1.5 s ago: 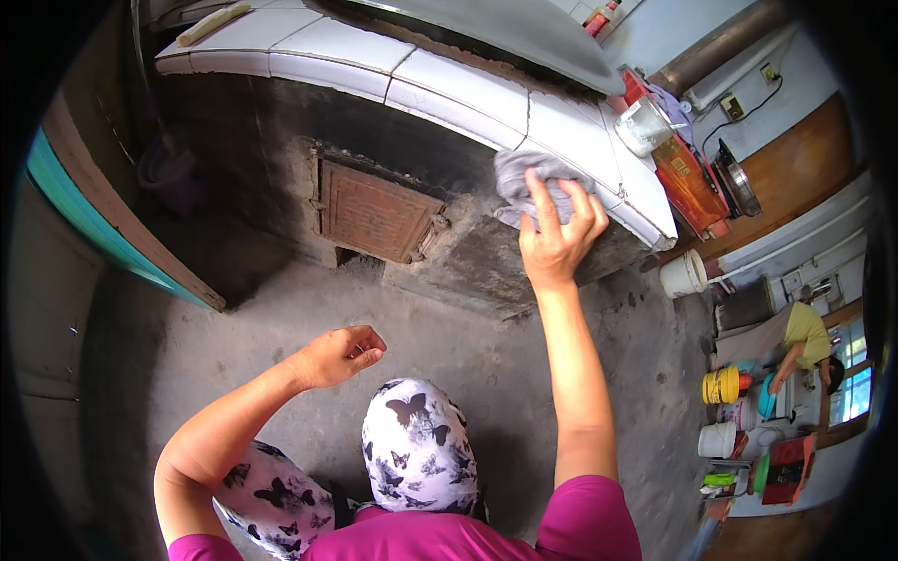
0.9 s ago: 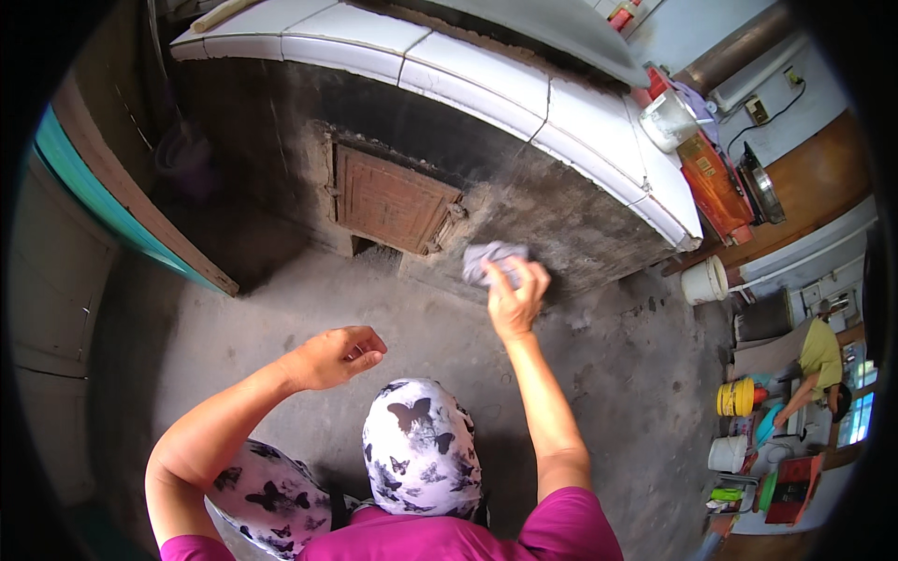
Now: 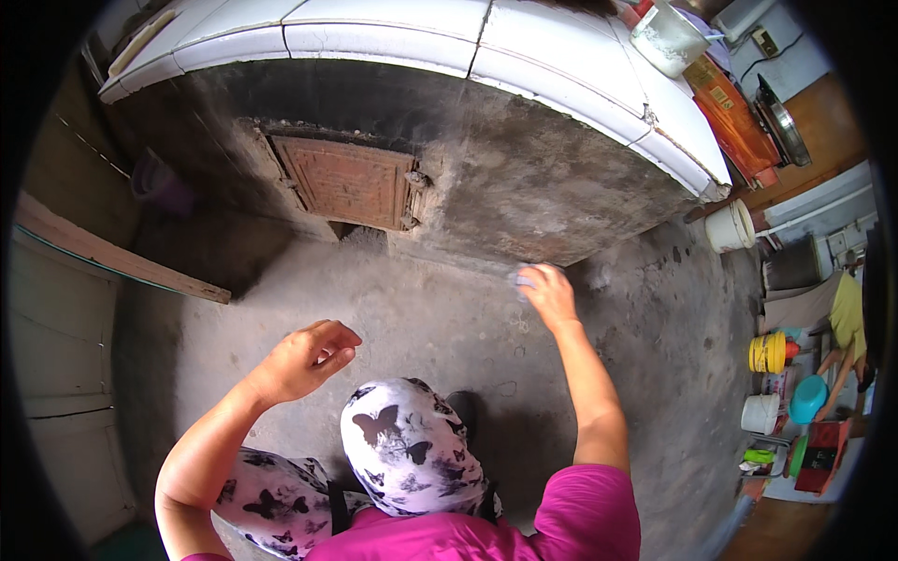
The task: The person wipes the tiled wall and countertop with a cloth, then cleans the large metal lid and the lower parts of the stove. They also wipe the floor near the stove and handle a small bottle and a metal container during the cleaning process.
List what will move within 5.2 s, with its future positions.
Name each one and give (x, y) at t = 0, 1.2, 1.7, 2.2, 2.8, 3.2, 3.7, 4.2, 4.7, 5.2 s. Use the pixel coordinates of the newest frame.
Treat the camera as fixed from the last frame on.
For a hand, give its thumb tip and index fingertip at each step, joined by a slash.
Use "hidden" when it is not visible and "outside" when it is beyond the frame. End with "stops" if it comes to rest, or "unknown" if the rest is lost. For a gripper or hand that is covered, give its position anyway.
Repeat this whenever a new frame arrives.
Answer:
gray cleaning rag: (521, 278) (536, 281) (371, 302) (459, 213) (667, 288) (683, 136) (635, 117) (671, 205) (637, 124) (627, 239)
left hand: (352, 354)/(352, 345) (357, 335)/(361, 330) (371, 302)/(376, 288) (397, 233)/(414, 205) (394, 244)/(423, 240) (520, 91)/(565, 57) (488, 74)/(460, 32) (572, 216)/(531, 77) (530, 196)/(519, 66) (499, 199)/(506, 54)
right hand: (528, 293)/(522, 281) (555, 272)/(545, 263) (382, 313)/(375, 290) (440, 240)/(447, 213) (668, 299)/(697, 269) (685, 174)/(698, 111) (627, 151)/(649, 98) (669, 256)/(692, 177) (644, 116)/(623, 123) (626, 220)/(612, 225)

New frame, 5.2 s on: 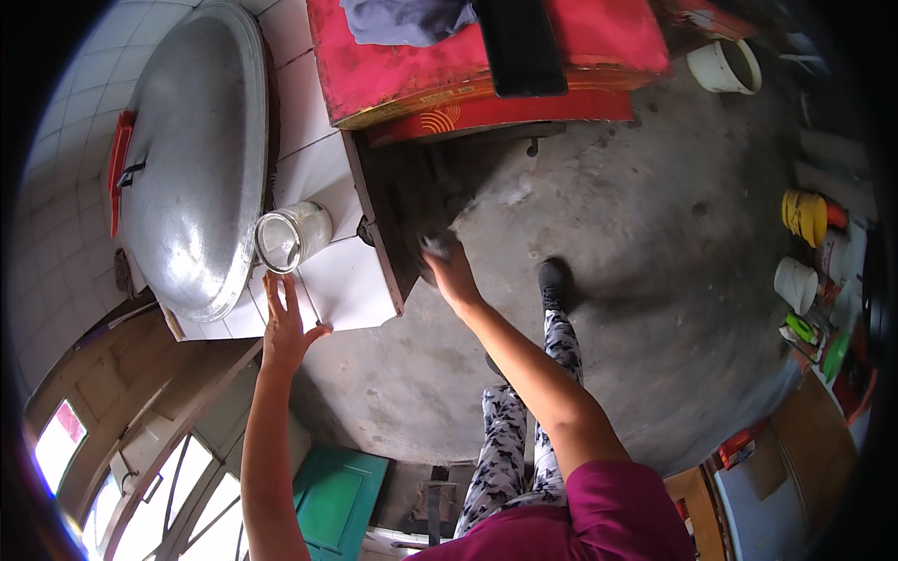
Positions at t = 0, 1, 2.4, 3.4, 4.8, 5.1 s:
gray cleaning rag: (435, 252) (396, 279) (417, 202) (459, 276) (419, 163) (436, 131)
left hand: (325, 330)/(285, 274) (334, 335)/(281, 283) (294, 275)/(271, 281) (316, 273)/(281, 277) (408, 245)/(409, 231) (402, 138)/(417, 142)
right hand: (421, 251)/(432, 234) (388, 294)/(396, 261) (411, 216)/(412, 199) (451, 283)/(459, 264) (422, 170)/(401, 139) (464, 167)/(440, 136)

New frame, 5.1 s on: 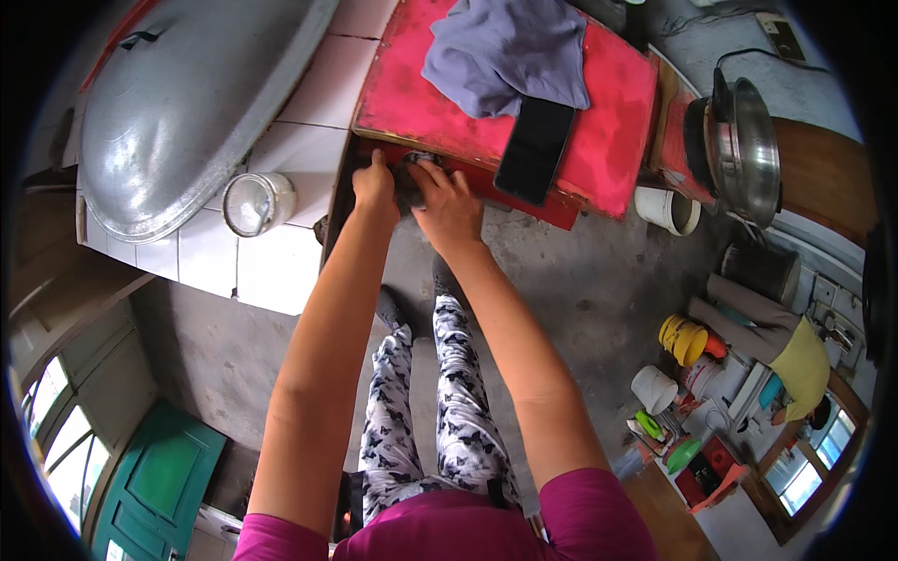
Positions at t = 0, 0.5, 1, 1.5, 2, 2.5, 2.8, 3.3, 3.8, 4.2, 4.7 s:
gray cleaning rag: (417, 165) (588, 268) (408, 167) (551, 251) (635, 257) (610, 104) (514, 58) outside (475, 37) (615, 229) (571, 136)
black smartphone: (535, 150) (535, 150) (535, 150) (535, 150) (522, 128) (491, 128) (331, 348) (315, 415) (285, 150) (499, 18) (436, 67)
lavender cloth: (505, 56) (505, 56) (505, 56) (505, 56) (505, 56) (482, 60) (404, 285) (373, 328) (367, 131) (489, 16) (484, 57)
left hand: (383, 154)/(390, 162) (373, 167)/(382, 163) (348, 178)/(378, 168) (421, 187)/(431, 200) (505, 157)/(482, 144) (419, 124)/(433, 120) (289, 336)/(305, 314) (272, 388)/(288, 371) (260, 222)/(291, 184) (424, 34)/(445, 21) (401, 112)/(415, 105)
right hand: (422, 206)/(418, 171) (594, 268)/(605, 252) (409, 186)/(416, 154) (554, 275)/(557, 251) (649, 251)/(652, 242) (607, 129)/(627, 97) (522, 98)/(521, 63) (421, 2)/outside (512, 62)/(495, 33) (635, 243)/(637, 203) (582, 180)/(587, 143)

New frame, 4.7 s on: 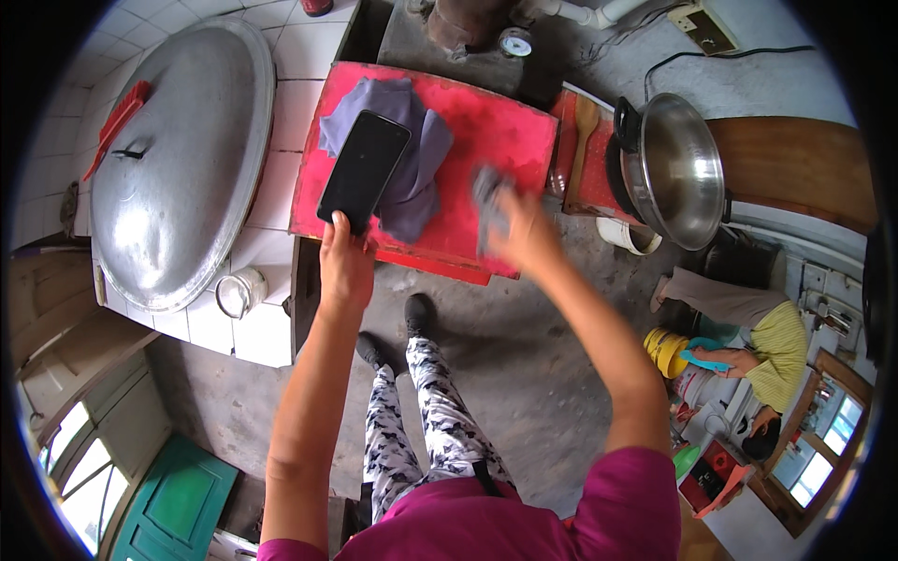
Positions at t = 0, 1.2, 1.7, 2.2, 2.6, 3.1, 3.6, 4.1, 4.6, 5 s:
gray cleaning rag: (490, 201) (469, 317) (340, 254) (437, 273) (469, 273) (488, 279) (353, 264) (376, 301) (321, 356) (316, 291)
black smartphone: (363, 171) (459, 209) stops
left hand: (341, 214)/(353, 203) (374, 360)/(374, 351) (330, 418)/(332, 413) (323, 395)/(322, 388) (337, 244)/(308, 220) (363, 245)/(321, 228) (375, 351)/(372, 342) (323, 381)/(312, 375) (266, 354)/(239, 329) (280, 291)/(214, 271)
right hand: (502, 237)/(505, 204) (480, 297)/(483, 288) (343, 266)/(348, 243) (439, 261)/(458, 249) (474, 258)/(481, 245) (493, 265)/(508, 247) (349, 259)/(362, 239) (367, 284)/(379, 272) (313, 367)/(323, 351) (309, 303)/(322, 284)

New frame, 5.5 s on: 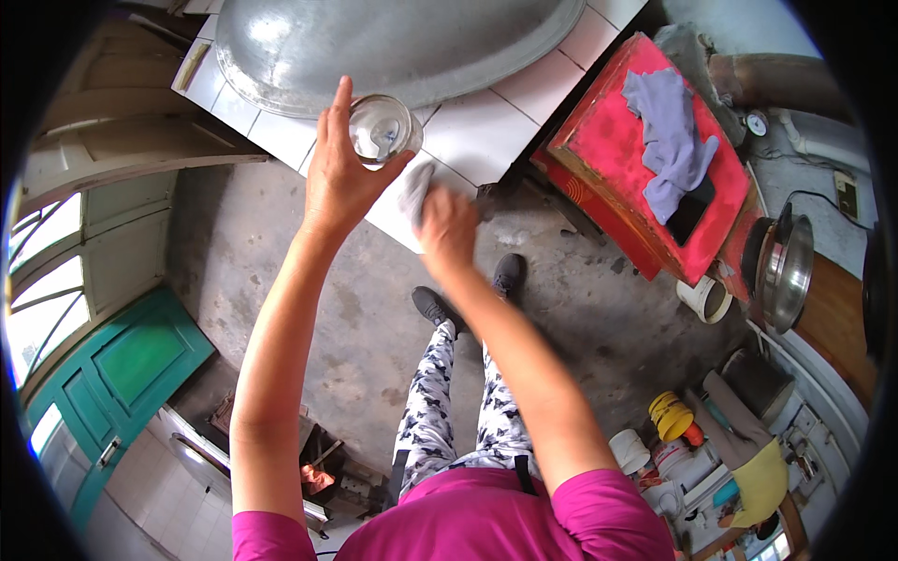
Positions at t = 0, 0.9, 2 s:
gray cleaning rag: (418, 192) (459, 215) (310, 138)
glass jar with spoon: (382, 130) (488, 140) (488, 140)
left hand: (410, 155)/(356, 74) (368, 288)/(341, 249) (223, 311)/(224, 302)
right hand: (413, 221)/(427, 199) (440, 247)/(468, 208) (296, 151)/(293, 121)

